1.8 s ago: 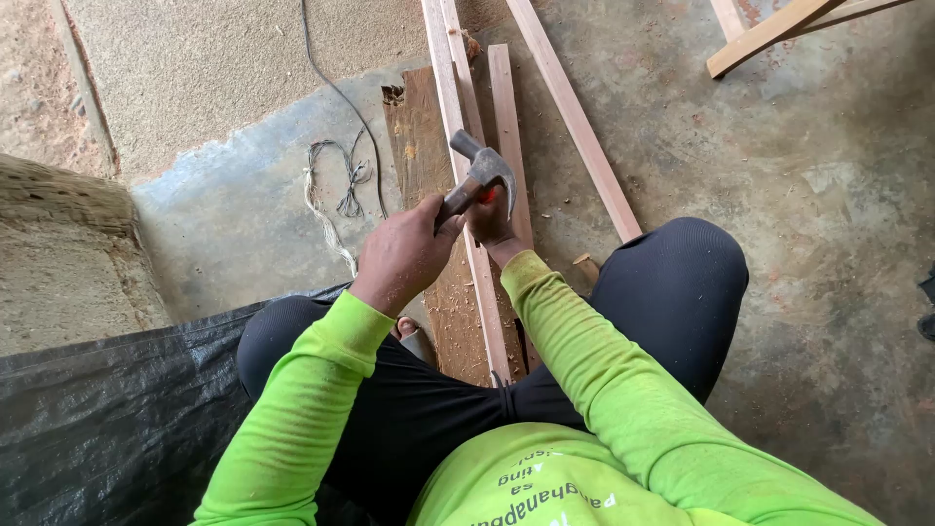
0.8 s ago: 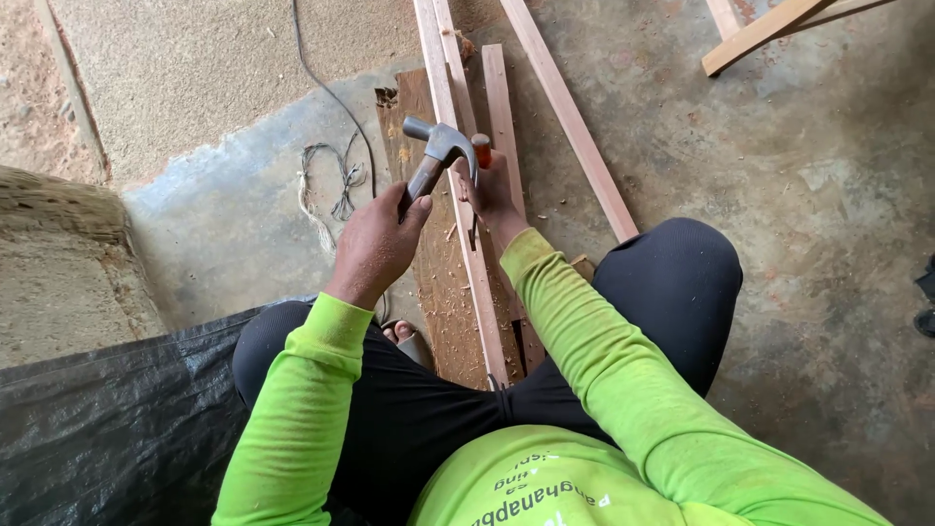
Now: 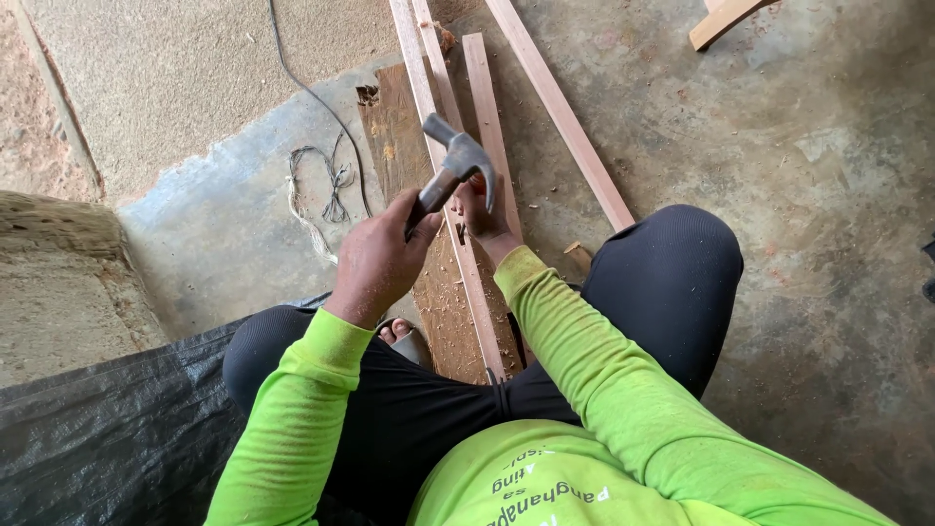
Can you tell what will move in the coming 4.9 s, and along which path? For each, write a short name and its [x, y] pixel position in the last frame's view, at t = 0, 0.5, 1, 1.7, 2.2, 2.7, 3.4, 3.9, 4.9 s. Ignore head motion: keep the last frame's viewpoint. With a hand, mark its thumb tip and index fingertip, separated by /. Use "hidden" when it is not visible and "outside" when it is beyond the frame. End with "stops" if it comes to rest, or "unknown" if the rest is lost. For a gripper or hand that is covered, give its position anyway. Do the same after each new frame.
claw hammer: [444, 183] [458, 170] [458, 185] [429, 179] [431, 184] [445, 206] [441, 177] [443, 193] [435, 190]
orange-handled chisel: [473, 193] [473, 195] [475, 195] [464, 186] [468, 190] [473, 207] [465, 198] [470, 195] [463, 167]
left hand: [439, 219]/[420, 194] [452, 212]/[432, 182] [454, 218]/[431, 209] [428, 216]/[408, 212] [431, 220]/[414, 207] [438, 241]/[419, 223] [437, 220]/[418, 190] [439, 228]/[418, 215] [434, 223]/[418, 220]
right hand: [455, 176]/[460, 192] [449, 178]/[453, 194] [454, 180]/[457, 191] [439, 177]/[445, 190] [439, 182]/[447, 197] [440, 193]/[447, 194] [440, 188]/[446, 193] [446, 188]/[448, 194] [446, 148]/[444, 158]

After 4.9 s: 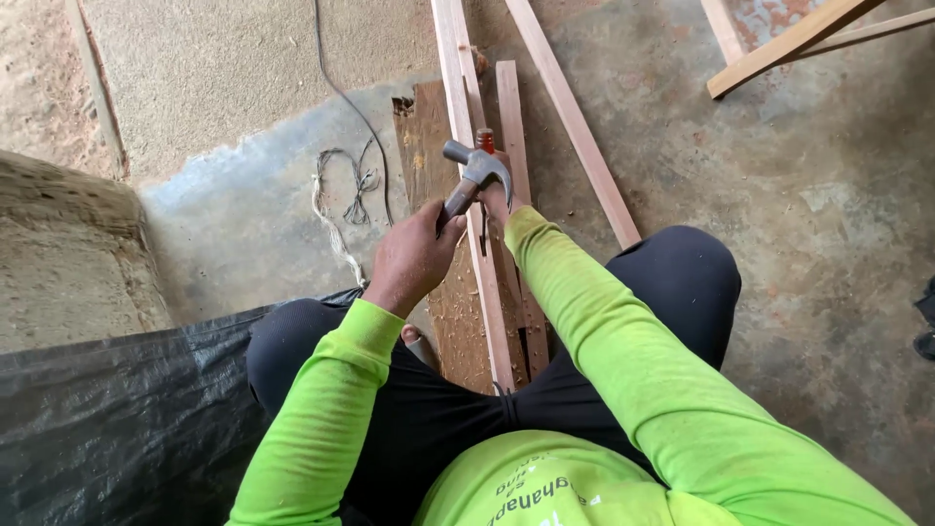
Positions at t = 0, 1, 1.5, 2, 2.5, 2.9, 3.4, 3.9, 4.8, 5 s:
claw hammer: [466, 190] [453, 186] [460, 185] [480, 170] [473, 171] [466, 185] [453, 180] [460, 184] [431, 178] [424, 178]
orange-handled chisel: [485, 175] [492, 190] [489, 198] [483, 200] [477, 196] [479, 194] [475, 188] [478, 194] [476, 179] [493, 154]
left hand: [463, 221]/[445, 218] [450, 218]/[431, 214] [455, 220]/[437, 203] [475, 209]/[455, 179] [469, 209]/[444, 182] [465, 215]/[441, 214] [450, 213]/[430, 211] [458, 218]/[435, 215] [430, 209]/[414, 200] [423, 208]/[405, 197]
right hand: [471, 155]/[468, 165] [465, 177]/[471, 189] [471, 183]/[470, 198] [460, 184]/[460, 197] [460, 182]/[458, 193] [459, 183]/[458, 191] [451, 170]/[456, 185] [459, 180]/[458, 189] [456, 156]/[459, 170] [469, 133]/[475, 143]

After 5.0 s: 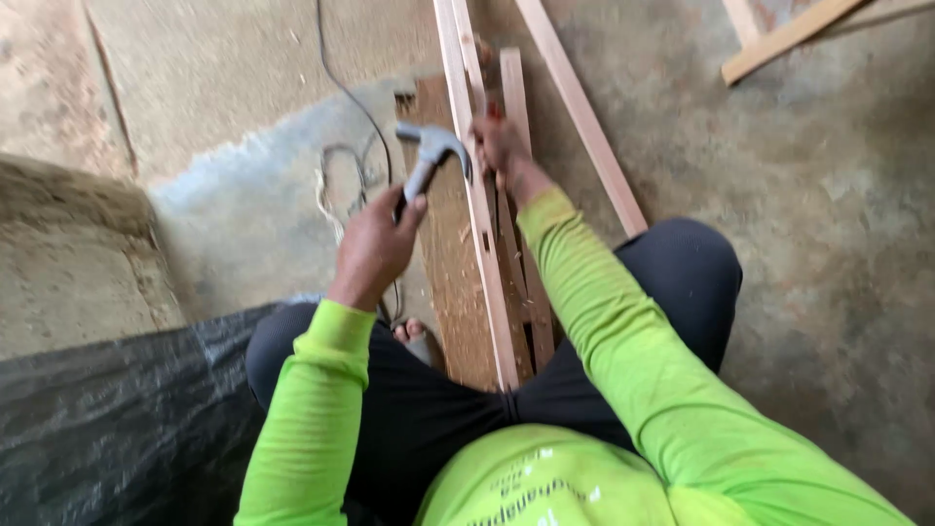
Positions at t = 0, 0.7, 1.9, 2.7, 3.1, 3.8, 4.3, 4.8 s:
claw hammer: [422, 171] [438, 169] [471, 200] [480, 176] [475, 174] [464, 187] stops
orange-handled chisel: [495, 146] [490, 182] [497, 208] [491, 201] [487, 194] [485, 186] [489, 195] [498, 192]
left hand: [421, 200]/[405, 190] [436, 198]/[421, 197] [462, 233]/[447, 217] [474, 210]/[456, 190] [469, 209]/[450, 197] [459, 219]/[440, 214] [459, 220]/[439, 213] [461, 216]/[443, 198]
right hand: [471, 126]/[477, 135] [463, 170]/[472, 180] [466, 207]/[466, 206] [468, 205]/[475, 211] [466, 202]/[467, 205] [459, 165]/[464, 171] [466, 187]/[470, 193] [471, 179]/[477, 183]

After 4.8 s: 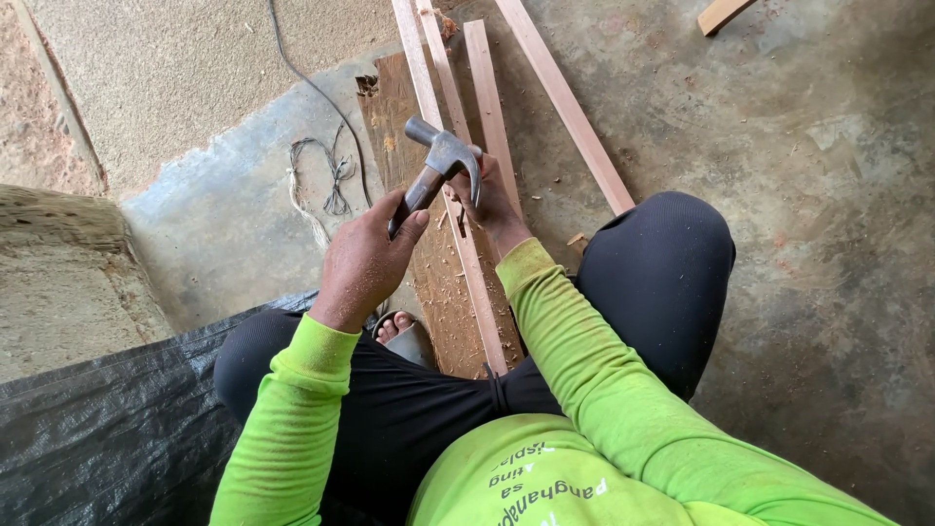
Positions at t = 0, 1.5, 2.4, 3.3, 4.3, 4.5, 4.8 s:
claw hammer: [430, 178] [460, 186] [442, 179] [421, 187] [424, 180] [430, 184] [433, 193]
orange-handled chisel: [470, 181] [477, 194] [459, 190] [455, 167] [465, 159] [465, 173] [460, 168]
left hand: [426, 216]/[407, 196] [455, 217]/[430, 206] [439, 212]/[421, 204] [417, 224]/[405, 206] [422, 214]/[406, 199] [428, 221]/[416, 208] [430, 228]/[415, 214]
right hand: [441, 170]/[447, 173] [450, 184]/[453, 189] [432, 154]/[437, 157] [446, 164]/[432, 140] [458, 126]/[441, 130] [450, 129]/[440, 137] [461, 122]/[445, 129]

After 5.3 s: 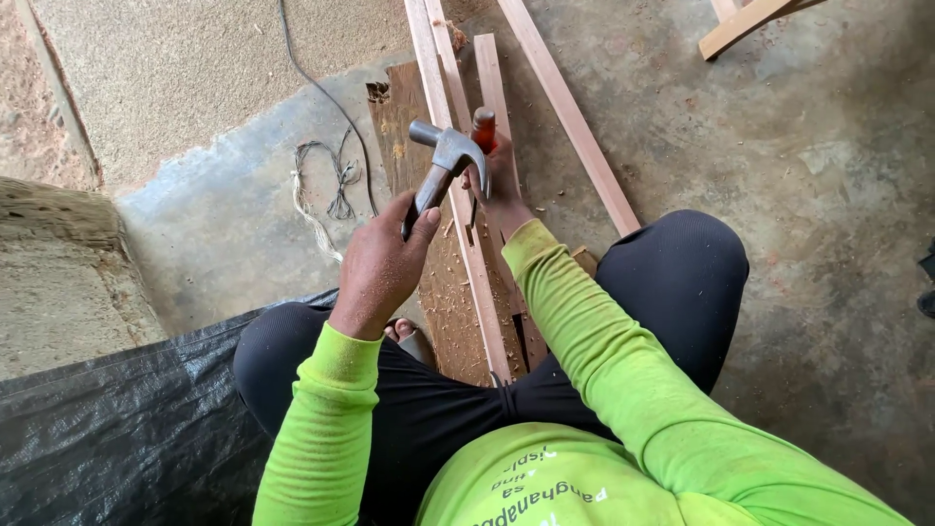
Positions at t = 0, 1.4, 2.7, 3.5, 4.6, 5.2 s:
claw hammer: [437, 178] [433, 174] [440, 178] [454, 184] [461, 176] [436, 185]
orange-handled chisel: [479, 158] [462, 184] [467, 181] [470, 195] [468, 197] [460, 169]
left hand: [435, 214]/[419, 196] [433, 216]/[408, 183] [439, 209]/[424, 204] [450, 219]/[431, 211] [458, 207]/[435, 193] [434, 216]/[417, 214]
right hand: [458, 143]/[459, 148] [439, 194]/[441, 190] [440, 183]/[437, 171] [449, 192]/[451, 179] [446, 190]/[446, 179] [437, 143]/[436, 147]

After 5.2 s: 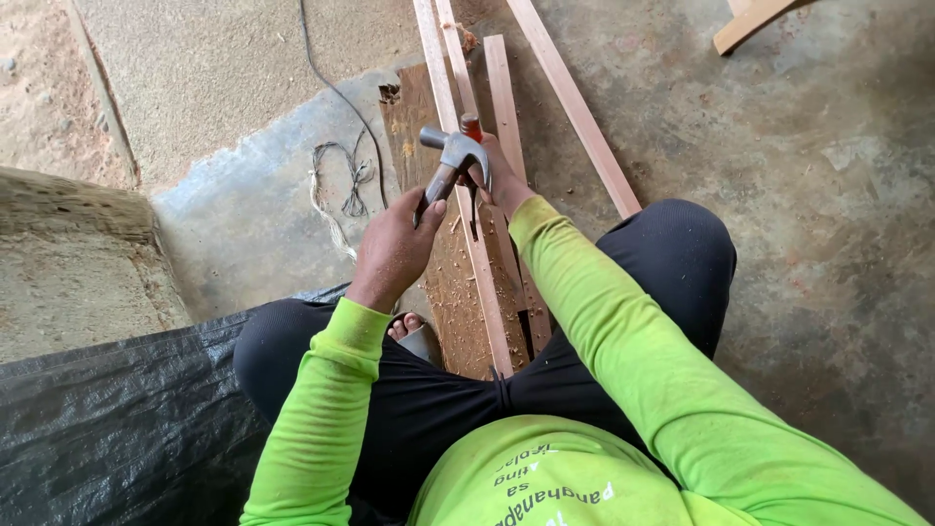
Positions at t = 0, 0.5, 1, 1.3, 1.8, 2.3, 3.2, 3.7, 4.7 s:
claw hammer: [444, 175] [436, 173] [453, 188] [458, 177] [461, 178] [462, 178] [447, 181] [456, 171] [468, 171]
orange-handled chisel: [472, 164] [472, 176] [483, 188] [480, 187] [482, 187] [483, 187] [476, 178] [483, 180] [487, 185]
left hand: [442, 205]/[426, 204] [433, 204]/[419, 189] [449, 223]/[430, 192] [453, 216]/[433, 182] [456, 214]/[436, 180] [455, 206]/[440, 188] [443, 212]/[433, 199] [452, 207]/[438, 182] [462, 206]/[448, 178]
right hand: [450, 138]/[449, 142] [444, 169]/[451, 175] [452, 177]/[456, 180] [444, 177]/[453, 180] [444, 177]/[451, 179] [460, 188]/[463, 173] [460, 166]/[463, 161] [447, 174]/[456, 178] [459, 174]/[464, 173]

